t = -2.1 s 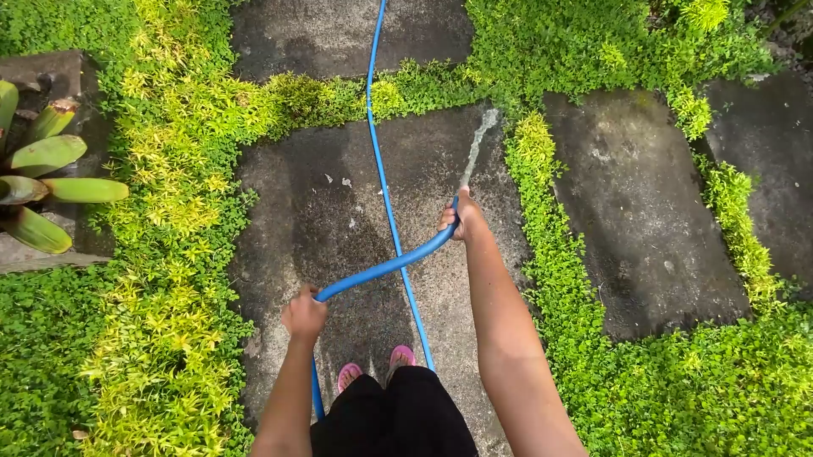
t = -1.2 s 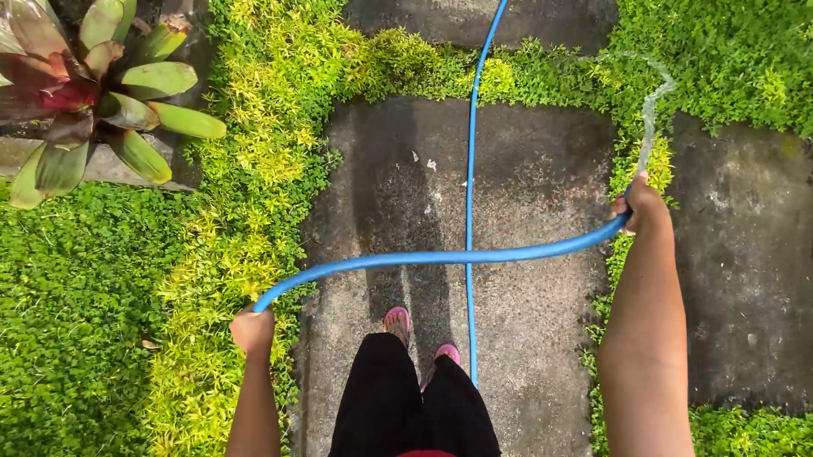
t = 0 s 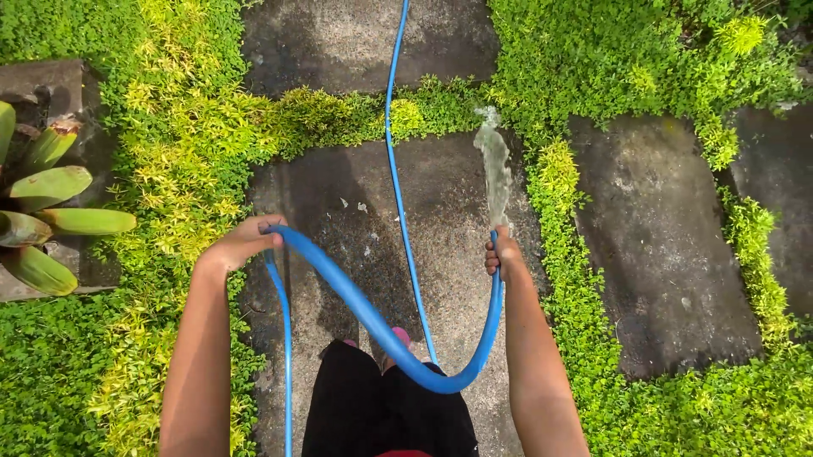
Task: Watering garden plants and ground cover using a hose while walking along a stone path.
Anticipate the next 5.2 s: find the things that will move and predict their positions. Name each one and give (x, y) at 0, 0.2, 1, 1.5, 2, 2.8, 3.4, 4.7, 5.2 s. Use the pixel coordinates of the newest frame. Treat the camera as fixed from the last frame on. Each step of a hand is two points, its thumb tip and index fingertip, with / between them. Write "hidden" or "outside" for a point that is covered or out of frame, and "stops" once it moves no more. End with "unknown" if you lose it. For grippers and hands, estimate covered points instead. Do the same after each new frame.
blue garden hose: (413, 368) (405, 389) (401, 286) (370, 290) (382, 273) (386, 254) (384, 254) (373, 287) (384, 343)
left hand: (286, 238)/(292, 234) (306, 262)/(293, 246) (326, 224)/(310, 244) (379, 230)/(380, 239) (390, 240)/(397, 254) (398, 247)/(395, 261) (402, 251)/(390, 265) (394, 257)/(387, 281) (402, 324)/(393, 342)
right hand: (501, 224)/(488, 245) (511, 224)/(495, 241) (461, 223)/(445, 237) (420, 213)/(407, 228) (435, 176)/(411, 194) (405, 197)/(398, 203) (429, 192)/(417, 198) (441, 217)/(417, 222) (442, 270)/(419, 278)

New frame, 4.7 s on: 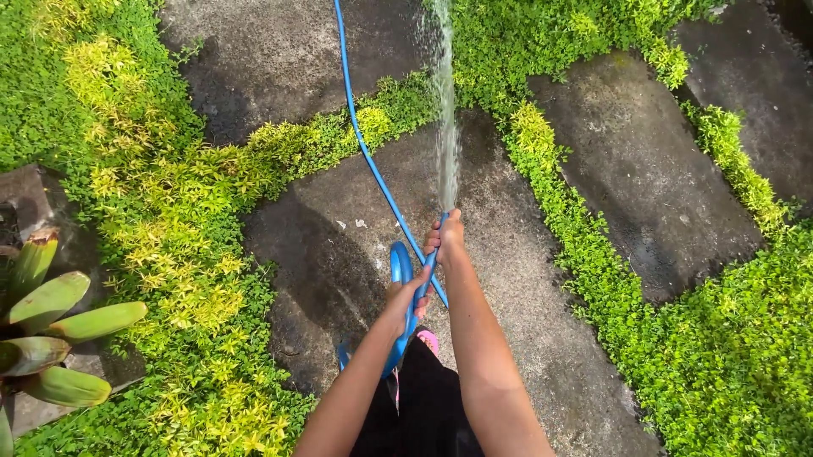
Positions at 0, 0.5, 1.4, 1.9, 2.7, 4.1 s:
blue garden hose: (417, 298) (443, 348) outside outside outside outside
left hand: (431, 265)/(431, 289) (457, 325)/(452, 345) outside outside outside outside
right hand: (456, 213)/(436, 223) (472, 261)/(453, 276) (382, 378)/(368, 404) (524, 390)/(504, 406) (590, 427)/(567, 441) outside

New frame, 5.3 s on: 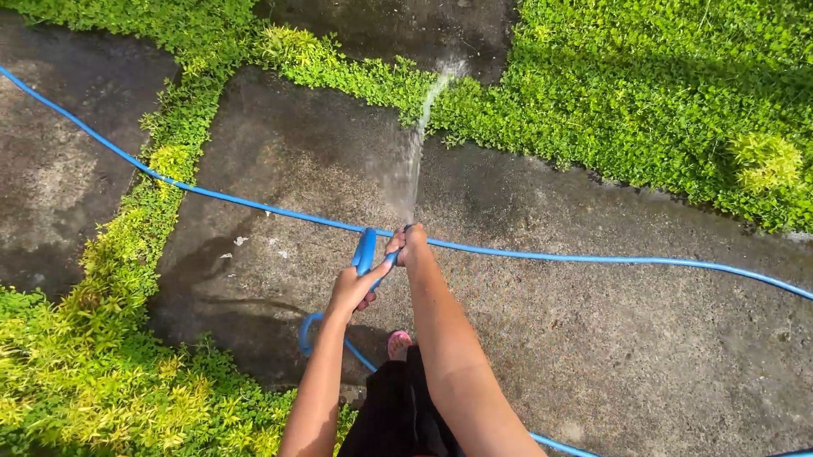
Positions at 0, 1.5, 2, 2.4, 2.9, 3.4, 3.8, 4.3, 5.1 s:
blue garden hose: (376, 277) (495, 205) (557, 177) (550, 134) (539, 89) (581, 68) (666, 62) (773, 63) (773, 93)
left hand: (390, 268)/(378, 284) (521, 181)/(507, 204) (596, 156)/(574, 178) (580, 114)/(556, 136) (570, 56)/(550, 86) (622, 33)/(596, 65) (717, 21)/(686, 57) outside/(796, 63) outside/(803, 86)
right hand: (418, 227)/(402, 230) (530, 148)/(513, 154) (606, 139)/(587, 138) (606, 90)/(587, 90) (600, 39)/(573, 43) (653, 9)/(628, 13) outside outside/(812, 2) outside

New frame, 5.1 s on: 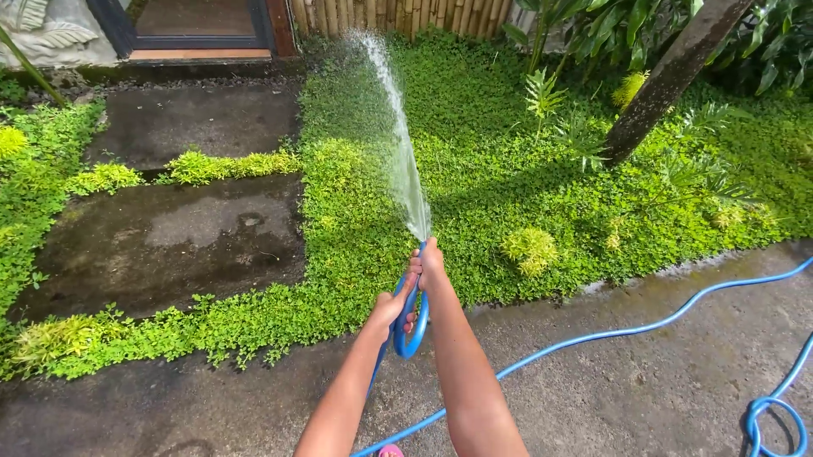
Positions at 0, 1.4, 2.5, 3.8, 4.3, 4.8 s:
blue garden hose: (406, 311) (512, 344) (489, 304) (437, 377) (304, 391) outside
left hand: (416, 274)/(414, 308) (545, 311)/(527, 341) (516, 269)/(501, 303) (466, 344)/(448, 368) (303, 349)/(306, 380) (72, 429)/outside
right hand: (430, 239)/(415, 251) (569, 286)/(548, 290) (541, 238)/(518, 246) (489, 329)/(471, 331) (319, 311)/(305, 327) (109, 361)/(94, 393)

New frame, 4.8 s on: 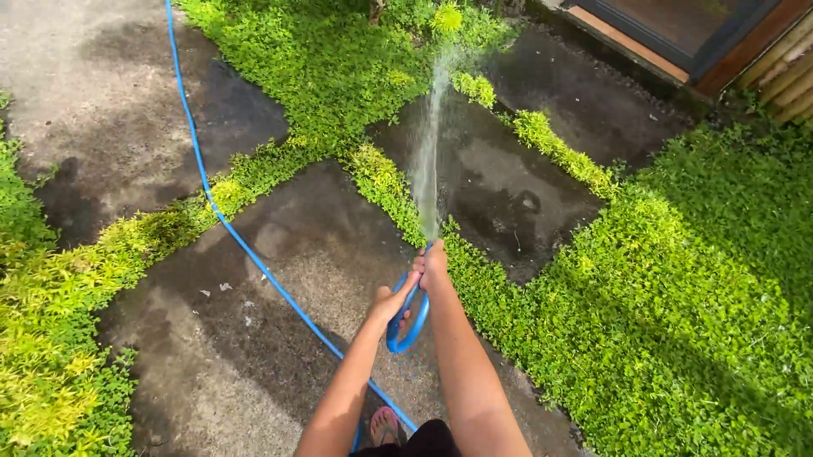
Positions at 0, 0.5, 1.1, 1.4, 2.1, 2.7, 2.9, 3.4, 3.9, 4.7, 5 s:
blue garden hose: (403, 312) (398, 254) (437, 163) (444, 160) (443, 164) (500, 189) (527, 200) (532, 207) (447, 214) (415, 184) (417, 168)
left hand: (420, 274)/(409, 307) (409, 209)/(404, 240) (449, 122)/(444, 148) (456, 118)/(453, 144) (454, 127)/(451, 151) (520, 147)/(513, 173) (552, 156)/(544, 184) (555, 163)/(548, 191) (454, 165)/(458, 194) (415, 137)/(420, 164) (420, 119)/(423, 146)
right hand: (442, 240)/(421, 250) (429, 190)/(408, 200) (463, 121)/(445, 127) (468, 126)/(451, 131) (470, 124)/(453, 130) (522, 146)/(506, 153) (549, 156)/(531, 164) (550, 161)/(532, 169) (438, 162)/(425, 176) (411, 135)/(401, 147) (420, 126)/(408, 137)

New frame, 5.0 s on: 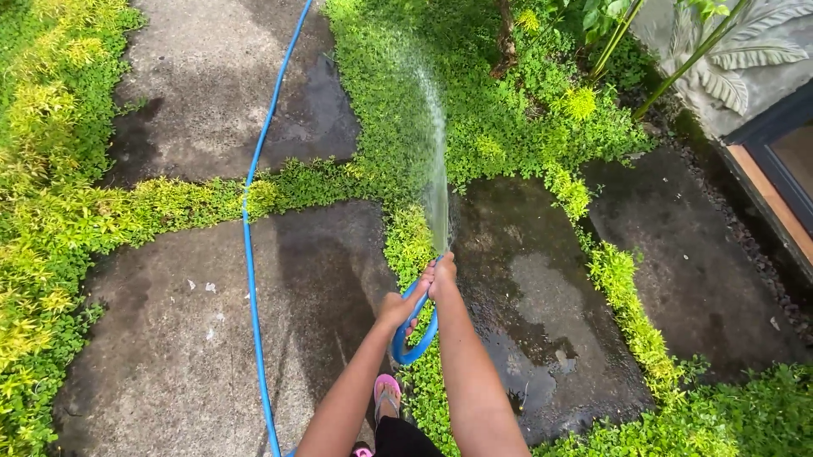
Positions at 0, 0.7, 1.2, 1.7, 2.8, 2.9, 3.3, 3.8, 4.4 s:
blue garden hose: (409, 321) (323, 254) (241, 194) (232, 87) outside outside outside outside outside
left hand: (428, 283)/(418, 314) (326, 210)/(327, 241) (228, 139)/(232, 171) (224, 35)/(226, 62) outside outside outside outside outside
right hand: (450, 256)/(428, 263) (358, 191)/(338, 201) (285, 140)/(268, 149) (275, 55)/(256, 59) outside outside outside outside outside

